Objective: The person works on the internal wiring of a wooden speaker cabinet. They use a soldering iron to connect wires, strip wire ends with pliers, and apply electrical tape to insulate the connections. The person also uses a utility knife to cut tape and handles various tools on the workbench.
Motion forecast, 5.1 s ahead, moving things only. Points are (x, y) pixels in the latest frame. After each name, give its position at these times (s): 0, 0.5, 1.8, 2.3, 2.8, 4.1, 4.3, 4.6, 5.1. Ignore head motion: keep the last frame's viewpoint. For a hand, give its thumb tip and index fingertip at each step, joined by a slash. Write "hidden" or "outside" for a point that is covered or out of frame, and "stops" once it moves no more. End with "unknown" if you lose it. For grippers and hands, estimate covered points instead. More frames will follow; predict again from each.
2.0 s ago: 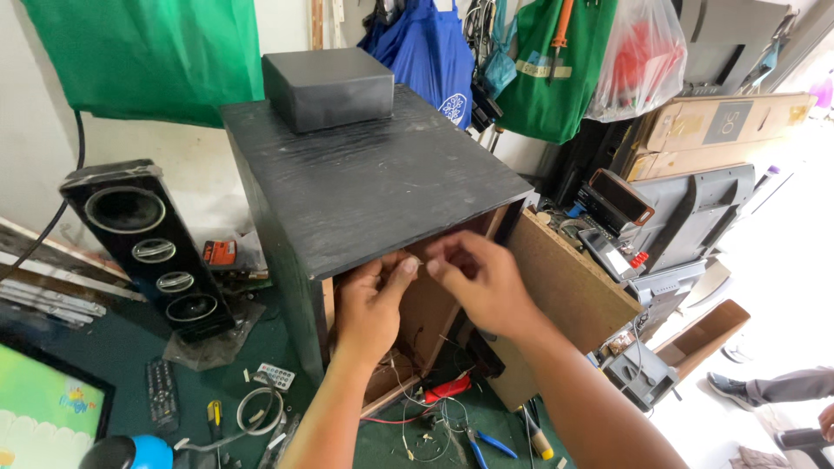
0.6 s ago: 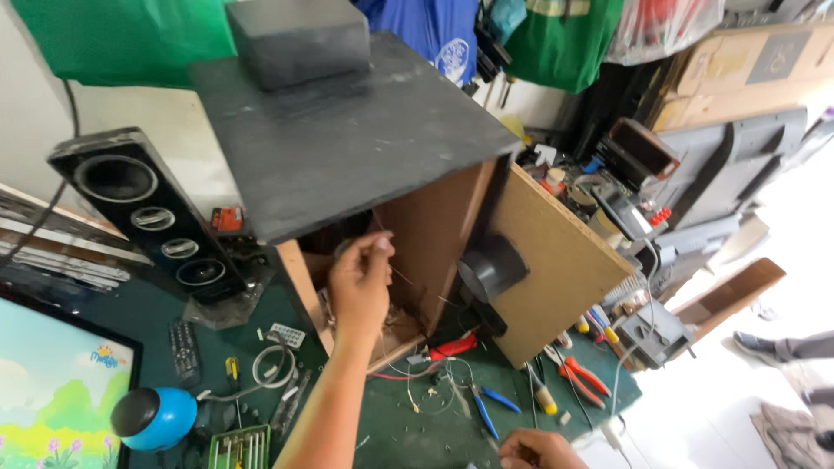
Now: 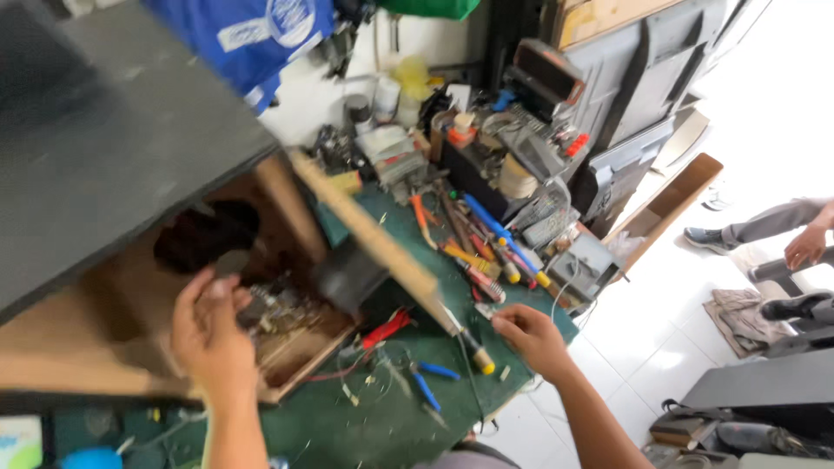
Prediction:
orange soldering iron: (421, 216) (405, 210) (676, 287) outside outside (223, 354) (228, 353) (212, 349) (211, 331)
blue solder spool: hidden hidden outside outside outside (263, 339) (240, 357) stops
thin white speaker wire: hidden hidden (258, 282) (258, 282) (258, 282) (271, 299) (243, 305) (234, 293) (233, 290)
left hand: (218, 295)/(211, 279) (296, 402)/(266, 384) outside/(264, 467) outside outside (244, 334)/(272, 332) (215, 340)/(244, 350) (217, 340)/(240, 354) (216, 339)/(247, 349)
right hand: (497, 326)/(497, 335) (405, 225)/(408, 220) (715, 293)/(702, 286) outside outside (333, 354)/(348, 325) (338, 346)/(350, 319) (327, 325)/(332, 305) (318, 307)/(322, 288)

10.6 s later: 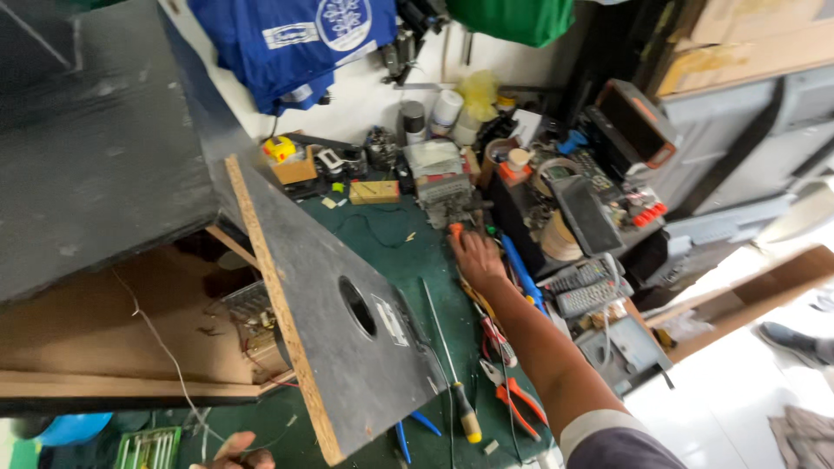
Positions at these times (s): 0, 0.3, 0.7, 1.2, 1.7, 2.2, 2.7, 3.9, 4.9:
orange soldering iron: (456, 233) (451, 230) (395, 283) hidden hidden hidden hidden hidden hidden
blue solder spool: hidden hidden outside outside (243, 444) hidden hidden hidden hidden
thin white speaker wire: hidden (180, 352) (207, 378) (213, 337) (192, 324) (202, 334) (207, 322) (210, 342) (210, 335)
right hand: (457, 258)/(445, 236) (457, 257)/(439, 235) (438, 450)/(428, 453) (233, 390)/(225, 370) (250, 394)/(254, 394) (271, 416)/(272, 413) (281, 409)/(281, 407) (283, 409)/(282, 408) (272, 420)/(273, 420)

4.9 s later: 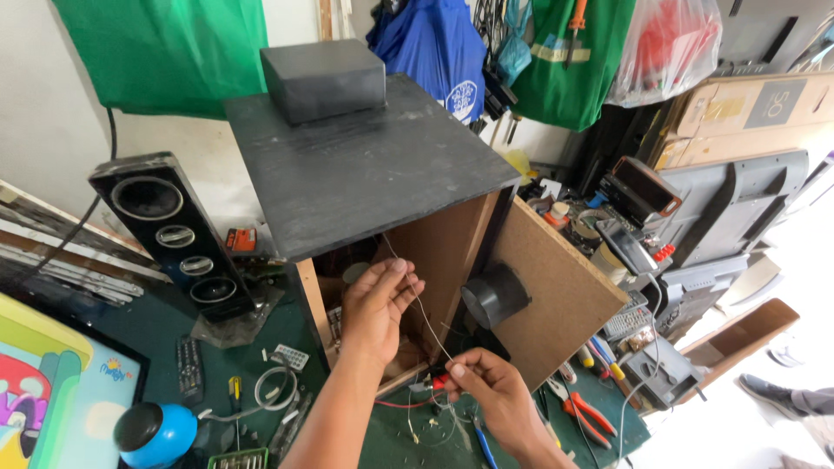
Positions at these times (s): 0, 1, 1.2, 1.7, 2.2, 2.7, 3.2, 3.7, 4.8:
thin white speaker wire: (417, 297) (419, 318) (431, 308) (405, 309) stops
left hand: (402, 272)/(403, 271) (363, 413)/(364, 397) outside outside outside outside outside outside outside
right hand: (456, 373)/(449, 379) (474, 447)/(471, 434) (479, 440)/(479, 424) (470, 435)/(473, 408) outside outside outside (493, 422)/(480, 407) (462, 396)/(453, 372)

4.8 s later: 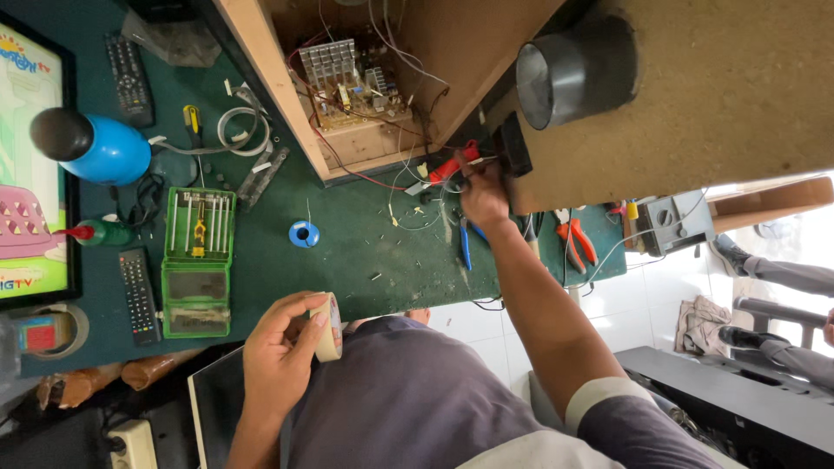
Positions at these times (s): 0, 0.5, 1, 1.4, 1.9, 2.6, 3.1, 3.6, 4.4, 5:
roll of masking tape: (326, 326) (343, 342) (407, 334) (431, 329) (408, 342) (292, 283) (279, 300) hidden hidden hidden
red utility knife: (447, 168) (472, 203) (516, 292) (469, 315) (435, 313) (444, 247) (450, 257) stops
thin white speaker wire: (405, 55) (405, 55) (405, 55) (405, 55) (405, 55) (405, 55) (405, 55) (407, 24) outside outside
small piece of masking tape: hidden hidden hidden hidden hidden hidden (419, 271) (507, 250) (484, 162) outside
left hand: (322, 326)/(327, 311) (332, 341)/(330, 317) (402, 332)/(391, 296) (431, 325)/(422, 288) (417, 333)/(410, 299) (320, 280)/(291, 253) (406, 316)/(407, 228) (387, 41)/(386, 21) (394, 23)/(402, 15) (386, 27)/(387, 12)
right hand: (461, 191)/(459, 163) (473, 223)/(484, 214) (517, 300)/(505, 297) (475, 334)/(467, 309) (448, 333)/(435, 307) (440, 268)/(443, 235) (425, 282)/(426, 261) (513, 258)/(512, 265) (486, 178)/(484, 182) outside

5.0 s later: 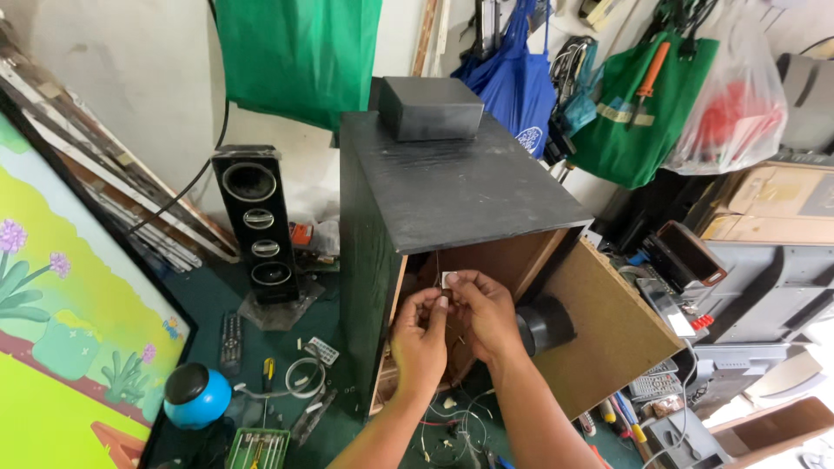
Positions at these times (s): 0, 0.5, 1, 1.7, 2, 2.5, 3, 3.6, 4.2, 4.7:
thin white speaker wire: (439, 280) (429, 276) (417, 274) (420, 274) (420, 275) (420, 270) (417, 267) (414, 270) (411, 269) (421, 271)
small piece of masking tape: (448, 280) (440, 281) (435, 283) (441, 286) (442, 288) (441, 287) (433, 285) (423, 283) (423, 282) (434, 283)
left hand: (441, 307)/(441, 300) (439, 307)/(437, 300) (437, 311)/(429, 297) (445, 307)/(441, 288) (444, 308)/(441, 290) (441, 308)/(436, 290) (437, 303)/(432, 286) (434, 311)/(432, 305) (423, 315)/(429, 314) (433, 319)/(437, 314)
right hand: (453, 285)/(454, 288) (442, 288)/(444, 291) (437, 289)/(442, 289) (440, 286)/(445, 287) (439, 284)/(442, 289) (439, 282)/(447, 294) (440, 282)/(444, 295) (435, 293)/(426, 294) (425, 296)/(423, 292) (429, 296)/(436, 304)

